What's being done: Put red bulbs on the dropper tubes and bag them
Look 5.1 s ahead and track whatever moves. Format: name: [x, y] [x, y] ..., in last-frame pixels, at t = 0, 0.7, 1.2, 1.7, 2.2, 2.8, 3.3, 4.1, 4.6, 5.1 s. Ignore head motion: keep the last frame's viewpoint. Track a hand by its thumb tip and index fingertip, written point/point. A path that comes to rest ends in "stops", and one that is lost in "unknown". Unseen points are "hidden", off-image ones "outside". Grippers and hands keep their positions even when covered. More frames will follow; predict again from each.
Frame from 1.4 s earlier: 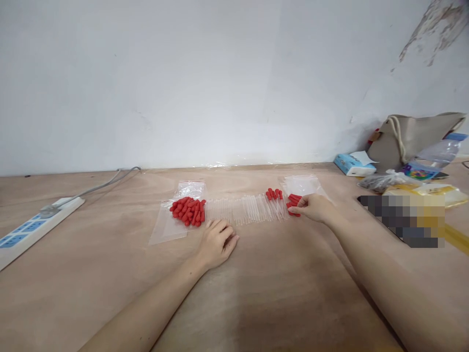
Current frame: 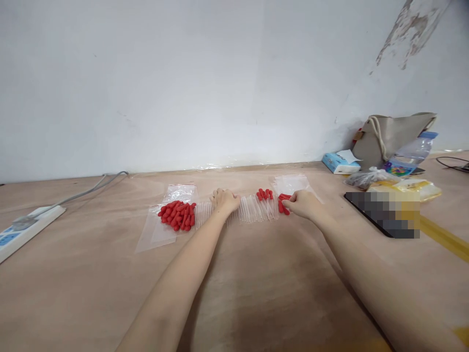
red rubber bulb: [284, 203] [285, 203] [285, 202] [259, 210] [244, 232] [245, 238] [245, 240] [263, 191] [264, 187] [261, 191]
clear dropper tube: hidden hidden [239, 204] [233, 221] [231, 231] [233, 238] [234, 240] [249, 210] [266, 203] hidden
left hand: [239, 196]/[233, 199] [239, 194]/[233, 196] [245, 201]/[240, 202] [228, 223]/[231, 224] [225, 234]/[228, 233] [227, 241]/[234, 239] [230, 242]/[236, 240] [232, 240]/[236, 223] [232, 241]/[237, 236] [232, 241]/[236, 237]
right hand: [286, 203]/[291, 211] [286, 203]/[290, 209] [285, 200]/[289, 203] [258, 213]/[256, 211] [242, 236]/[240, 233] [244, 241]/[239, 240] [242, 244]/[240, 242] [259, 194]/[257, 187] [263, 190]/[263, 187] [276, 190]/[279, 190]

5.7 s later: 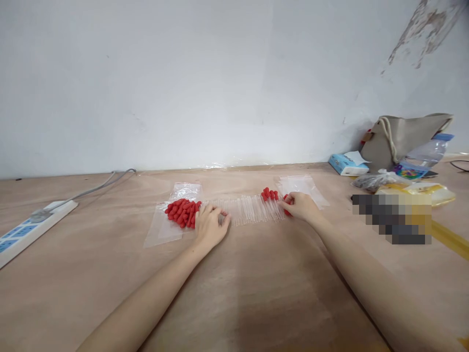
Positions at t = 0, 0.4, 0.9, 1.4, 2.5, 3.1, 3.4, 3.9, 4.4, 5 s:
red rubber bulb: [288, 199] [289, 197] [294, 193] [253, 215] [247, 234] [247, 236] [246, 234] [285, 182] [279, 192] [280, 195]
clear dropper tube: hidden hidden [239, 205] [231, 225] [236, 234] [238, 237] [236, 236] [279, 200] [281, 208] [283, 209]
left hand: [230, 216]/[227, 217] [242, 205]/[235, 207] [239, 201]/[234, 204] [227, 230]/[229, 226] [229, 238]/[236, 236] [232, 240]/[238, 238] [233, 238]/[239, 234] [228, 231]/[229, 213] [228, 233]/[230, 220] [228, 233]/[230, 220]
right hand: [280, 203]/[287, 206] [282, 199]/[286, 204] [287, 191]/[289, 196] [252, 218]/[249, 215] [248, 237]/[240, 235] [242, 240]/[244, 239] [242, 238]/[238, 235] [282, 180]/[281, 175] [279, 190]/[280, 186] [287, 196]/[287, 196]

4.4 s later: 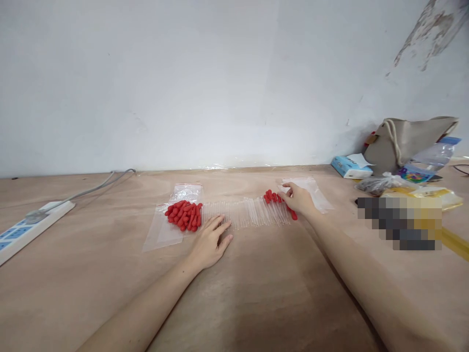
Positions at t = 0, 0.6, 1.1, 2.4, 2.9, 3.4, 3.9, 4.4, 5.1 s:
red rubber bulb: hidden [296, 198] [296, 196] [295, 186] [254, 228] [254, 231] [253, 235] [252, 238] [254, 226]
clear dropper tube: hidden hidden hidden [233, 205] [238, 228] [240, 231] [242, 235] [242, 238] [241, 232]
left hand: [230, 236]/[232, 222] [230, 236]/[232, 223] [230, 234]/[231, 220] [232, 203]/[229, 207] [229, 233]/[233, 232] [232, 235]/[237, 233] [231, 239]/[240, 238] [233, 241]/[241, 242] [239, 240]/[242, 234]
right hand: [281, 192]/[283, 188] [290, 199]/[290, 199] [293, 197]/[293, 196] [288, 186]/[289, 181] [254, 231]/[248, 228] [254, 234]/[247, 232] [254, 237]/[245, 235] [251, 241]/[244, 239] [247, 232]/[244, 223]

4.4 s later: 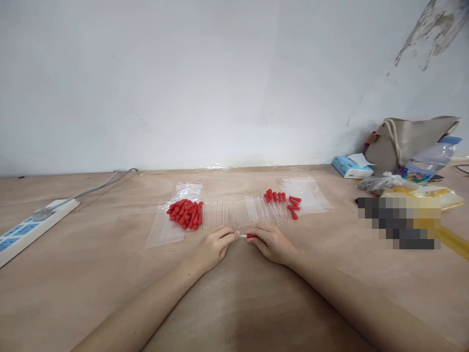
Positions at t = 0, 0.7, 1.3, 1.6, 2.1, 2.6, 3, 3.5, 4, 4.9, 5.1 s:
red rubber bulb: [252, 236] [254, 224] [280, 187] [277, 193] [277, 193] [277, 193] hidden hidden hidden hidden hidden
clear dropper tube: [242, 236] [241, 230] [280, 204] hidden hidden hidden hidden hidden hidden hidden hidden
red rubber bulb: [296, 199] [296, 199] [298, 198] [299, 197] [300, 196] [296, 191] [279, 195] [255, 229] [253, 233] [253, 236] [252, 237]
clear dropper tube: hidden hidden hidden hidden hidden hidden [233, 212] [241, 228] [241, 232] [242, 236] [242, 237]
left hand: [234, 239]/[241, 239] [239, 237]/[243, 232] [235, 233]/[235, 223] [234, 233]/[235, 223] [226, 215]/[223, 214] [229, 208]/[224, 209] [232, 209]/[230, 212] [231, 233]/[237, 229] [232, 235]/[240, 230] [233, 238]/[242, 235] [234, 238]/[243, 234]
right hand: [251, 239]/[245, 237] [247, 230]/[244, 221] [279, 189]/[279, 188] [283, 190]/[284, 186] [296, 199]/[295, 201] [297, 192]/[297, 193] [281, 200]/[276, 193] [257, 233]/[250, 230] [252, 235]/[246, 232] [250, 239]/[247, 238] [250, 240]/[247, 238]

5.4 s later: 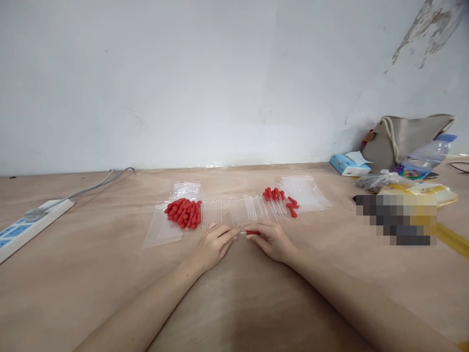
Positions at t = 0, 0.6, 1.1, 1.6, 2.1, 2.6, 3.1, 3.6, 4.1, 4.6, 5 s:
red rubber bulb: [252, 233] [286, 179] [273, 178] [250, 217] [251, 224] [252, 222] [279, 181] hidden hidden hidden hidden
clear dropper tube: [240, 233] [276, 198] [267, 197] [234, 220] [236, 225] [237, 225] [280, 201] hidden hidden hidden hidden
red rubber bulb: hidden hidden hidden [292, 200] [292, 200] [292, 200] [292, 200] [292, 200] [294, 198] [300, 191] [254, 216]
clear dropper tube: hidden hidden hidden hidden hidden hidden hidden hidden hidden [226, 207] [230, 226]
left hand: [235, 238]/[241, 231] [237, 239]/[243, 229] [234, 232]/[238, 224] [227, 220]/[229, 218] [230, 227]/[233, 227] [234, 229]/[236, 228] [233, 236]/[237, 224] [230, 228]/[230, 222] [232, 207]/[227, 208] [230, 205]/[227, 209] [224, 226]/[225, 227]
right hand: [250, 235]/[244, 233] [277, 185]/[281, 176] [269, 182]/[271, 178] [249, 222]/[256, 218] [246, 227]/[247, 226] [245, 226]/[245, 223] [270, 179]/[275, 182] [288, 190]/[291, 193] [290, 196]/[293, 201] [293, 188]/[295, 186] [256, 218]/[249, 213]

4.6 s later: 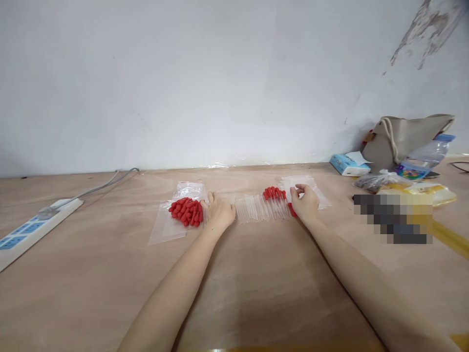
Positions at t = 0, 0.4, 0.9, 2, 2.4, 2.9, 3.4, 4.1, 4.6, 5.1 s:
red rubber bulb: [298, 191] [253, 213] [246, 222] [247, 227] [247, 228] [251, 225] [251, 228] [251, 229] [252, 231] [253, 221]
clear dropper tube: [228, 206] [231, 224] [235, 225] [238, 229] [239, 229] [240, 229] [238, 232] [238, 233] [239, 233] [239, 228]
left hand: [232, 204]/[228, 209] [225, 224]/[226, 225] [227, 227]/[231, 225] [226, 232]/[237, 228] [231, 234]/[239, 228] stops
right hand: [293, 188]/[295, 186] [256, 217]/[250, 212] [248, 226]/[241, 223] [248, 232]/[243, 231] [247, 233]/[243, 229] [249, 230]/[249, 228] [247, 233]/[247, 231] [245, 237]/[244, 230] [247, 241]/[250, 238] [248, 229]/[246, 224]

